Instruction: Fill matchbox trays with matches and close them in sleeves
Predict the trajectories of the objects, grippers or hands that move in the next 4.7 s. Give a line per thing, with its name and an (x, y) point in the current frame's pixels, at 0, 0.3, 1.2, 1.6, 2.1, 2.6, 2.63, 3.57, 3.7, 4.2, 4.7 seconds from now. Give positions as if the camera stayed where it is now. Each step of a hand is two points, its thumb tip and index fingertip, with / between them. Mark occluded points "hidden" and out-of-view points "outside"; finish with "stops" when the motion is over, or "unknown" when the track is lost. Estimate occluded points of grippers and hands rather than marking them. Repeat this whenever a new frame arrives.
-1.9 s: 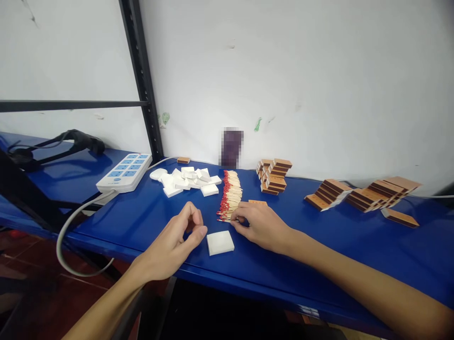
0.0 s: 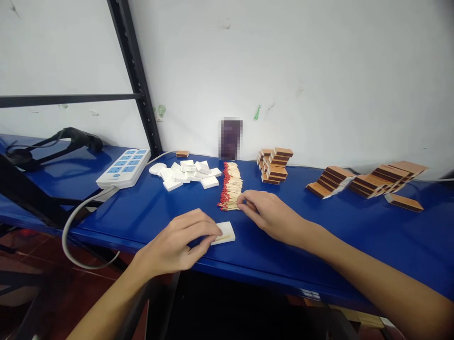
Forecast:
left hand: (210, 237)/(220, 238) (218, 239)/(215, 224) (216, 236)/(218, 223) (218, 237)/(217, 224) (221, 243)/(222, 230) (223, 243)/(223, 231) (224, 243)/(223, 230) (221, 244)/(220, 228) (218, 238)/(218, 225) (221, 242)/(220, 228) (223, 237)/(222, 223)
right hand: (240, 207)/(240, 213) (239, 209)/(241, 213) (237, 224)/(239, 227) (238, 215)/(240, 217) (239, 212)/(239, 215) (236, 212)/(237, 213) (236, 212)/(237, 214) (237, 214)/(240, 217) (236, 219)/(237, 220) (239, 213)/(240, 214) (238, 209)/(238, 210)

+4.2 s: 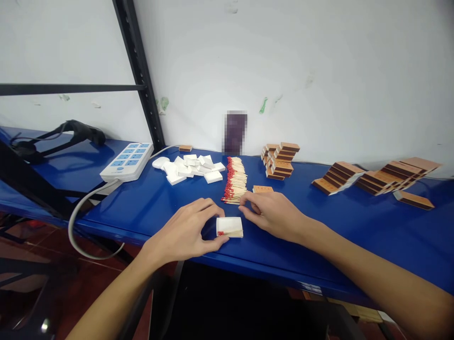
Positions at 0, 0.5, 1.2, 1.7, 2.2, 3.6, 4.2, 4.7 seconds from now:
red-tipped match: hidden hidden hidden (233, 208) (234, 210) (228, 222) hidden hidden
right hand: (243, 207)/(244, 208) (243, 203)/(242, 204) (242, 205)/(240, 207) (243, 209)/(245, 212) (245, 208)/(246, 212) (239, 217)/(241, 220) (241, 206)/(241, 209) (239, 206)/(238, 208)

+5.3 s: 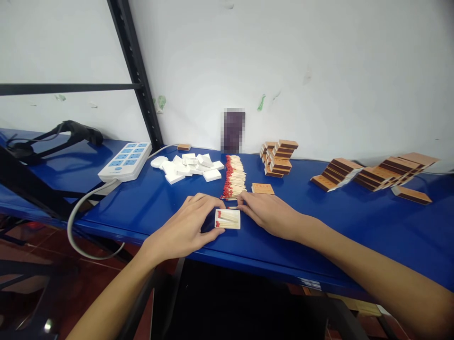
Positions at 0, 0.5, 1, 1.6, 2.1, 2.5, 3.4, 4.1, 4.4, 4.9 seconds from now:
white matchbox tray: (228, 219) (226, 217) (226, 219) (227, 220) (228, 220) (228, 221) (231, 225) (230, 225) (230, 225) (231, 231)
left hand: (223, 229)/(227, 212) (220, 225)/(224, 211) (225, 229)/(222, 216) (225, 229)/(223, 216) (225, 229)/(228, 214) (225, 229)/(228, 213) (228, 234)/(232, 218) (228, 236)/(230, 220) (227, 236)/(228, 221) (227, 242)/(230, 225)
right hand: (240, 205)/(243, 209) (243, 208)/(245, 213) (243, 204)/(244, 209) (241, 203)/(241, 205) (244, 201)/(242, 203) (243, 202)/(237, 202) (242, 202)/(235, 201) (242, 205)/(240, 208) (241, 207)/(243, 212) (238, 209)/(239, 214)

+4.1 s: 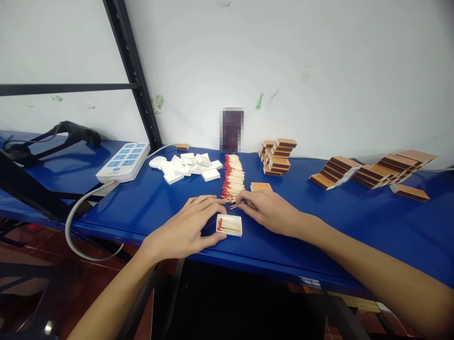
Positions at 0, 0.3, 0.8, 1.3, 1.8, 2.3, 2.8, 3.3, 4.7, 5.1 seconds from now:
left hand: (226, 235)/(229, 220) (226, 236)/(227, 221) (226, 242)/(229, 225) (225, 231)/(220, 219) (226, 237)/(225, 222) (226, 237)/(226, 223) (225, 231)/(223, 217) stops
right hand: (241, 204)/(239, 208) (240, 207)/(242, 211) (237, 209)/(238, 214) (230, 216)/(231, 221) (244, 203)/(240, 204) (243, 203)/(245, 207) (241, 209)/(241, 211) (240, 205)/(242, 205) (243, 203)/(240, 203) (244, 202)/(244, 206)

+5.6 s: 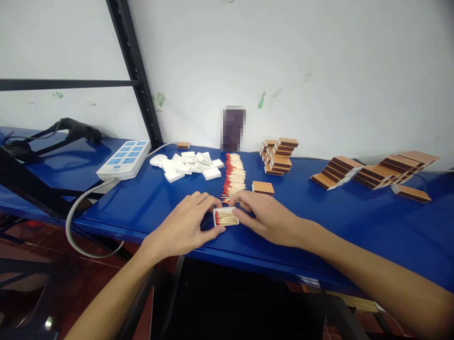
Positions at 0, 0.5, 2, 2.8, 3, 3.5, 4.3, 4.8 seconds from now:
right hand: (236, 210)/(233, 208) (242, 200)/(244, 205) (244, 206)/(248, 211) (233, 218)/(235, 223) (236, 218)/(235, 222) (243, 204)/(240, 204) (239, 204)/(238, 208) (241, 206)/(242, 210)

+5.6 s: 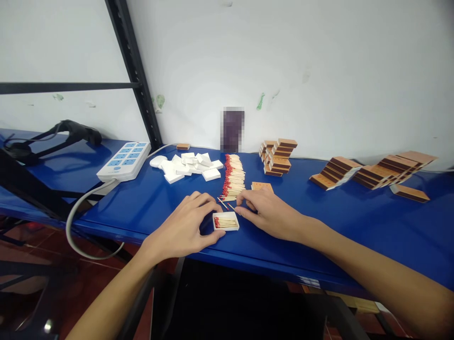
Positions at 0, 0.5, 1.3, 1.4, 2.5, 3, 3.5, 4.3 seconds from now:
red-tipped match: (223, 203) (223, 203) (231, 213) (231, 211) hidden hidden hidden hidden
left hand: (223, 231)/(222, 218) (223, 241)/(229, 222) (224, 236)/(222, 218) (224, 235)/(222, 218) (225, 230)/(223, 215) stops
right hand: (237, 208)/(239, 209) (240, 208)/(238, 214) (237, 209)/(242, 216) (238, 208)/(243, 215) (238, 201)/(235, 201) stops

